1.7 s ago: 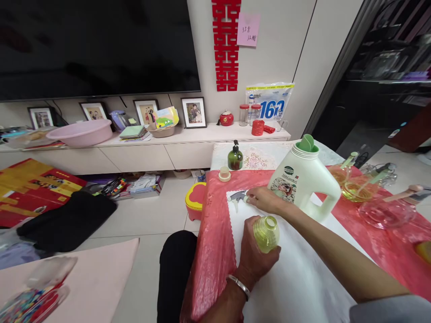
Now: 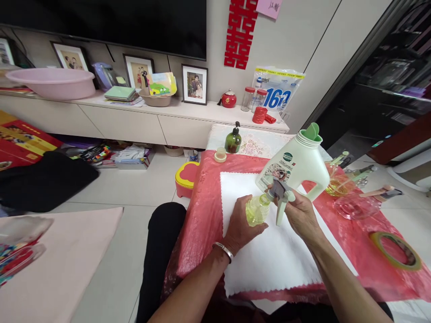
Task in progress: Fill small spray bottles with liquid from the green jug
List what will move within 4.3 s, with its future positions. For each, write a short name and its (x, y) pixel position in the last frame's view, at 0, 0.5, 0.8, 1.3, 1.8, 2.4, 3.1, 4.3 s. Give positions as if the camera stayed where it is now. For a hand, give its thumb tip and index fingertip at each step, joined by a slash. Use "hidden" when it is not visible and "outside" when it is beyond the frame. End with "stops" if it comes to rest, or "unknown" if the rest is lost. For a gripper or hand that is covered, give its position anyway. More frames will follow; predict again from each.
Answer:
grey and green trigger spray head: (279, 193) (278, 196) (276, 196) (268, 194) (268, 194) (268, 188) (274, 192) (274, 194)
right hand: (274, 199)/(270, 190) (269, 203)/(265, 192) (267, 205)/(265, 195) (262, 203)/(262, 195) (270, 204)/(262, 196) (261, 205)/(262, 195) (265, 206)/(264, 196) (269, 204)/(259, 199)

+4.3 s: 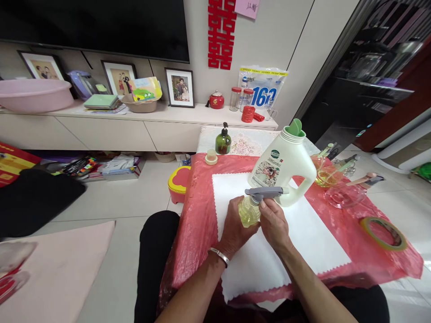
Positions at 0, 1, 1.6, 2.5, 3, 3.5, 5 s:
clear yellow spray bottle body: (249, 211) (248, 211) (248, 211) (248, 211) (251, 212) (259, 211) (334, 223)
grey and green trigger spray head: (265, 192) (264, 191) (263, 191) (261, 190) (271, 190) (288, 181) (374, 210)
left hand: (258, 222)/(244, 199) (260, 220)/(244, 199) (260, 220)/(244, 198) (258, 221)/(242, 199) (263, 229)/(239, 194) (264, 233)/(249, 200) (256, 221)/(250, 205)
right hand: (260, 203)/(251, 199) (252, 205)/(251, 191) (253, 204)/(250, 192) (253, 202)/(248, 197) (260, 202)/(255, 193) (277, 194)/(268, 186) (335, 224)/(349, 216)

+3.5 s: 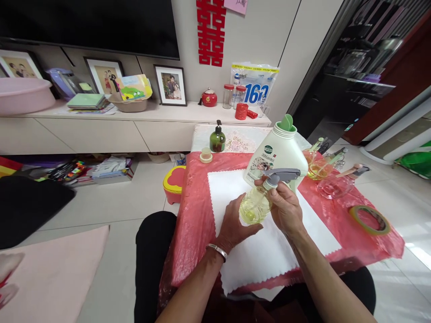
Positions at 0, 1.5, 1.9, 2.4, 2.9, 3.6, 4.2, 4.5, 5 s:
clear yellow spray bottle body: (255, 205) (323, 213) (344, 209) (319, 215) (310, 218) (317, 220) (344, 212) (354, 205) (351, 207)
grey and green trigger spray head: (281, 175) (357, 199) (379, 195) (355, 199) (334, 202) (342, 197) (363, 190) (371, 187) (372, 193)
left hand: (260, 226)/(245, 195) (252, 215)/(246, 200) (251, 215)/(246, 201) (252, 215)/(247, 202) stops
right hand: (271, 188)/(262, 181) (327, 213)/(339, 205) (352, 201)/(356, 200) (331, 220)/(334, 197) (323, 223)/(324, 200) (348, 204)/(357, 183) (380, 193)/(374, 192) (384, 186)/(379, 187) (378, 190)/(378, 188)

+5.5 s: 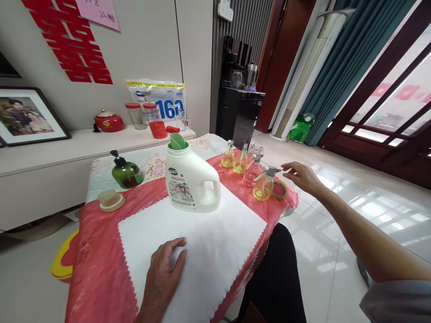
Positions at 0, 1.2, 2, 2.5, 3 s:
clear yellow spray bottle body: (263, 188) (263, 188) (264, 188) (266, 191) (252, 206)
left hand: (183, 251)/(182, 242) (183, 251)/(183, 243) (184, 252)/(187, 245) (183, 260)/(195, 250) (110, 299)/(116, 278)
right hand: (281, 173)/(281, 169) (298, 190)/(297, 192) (255, 191)/(272, 175) (262, 193)/(275, 180) (225, 291)/(219, 280)

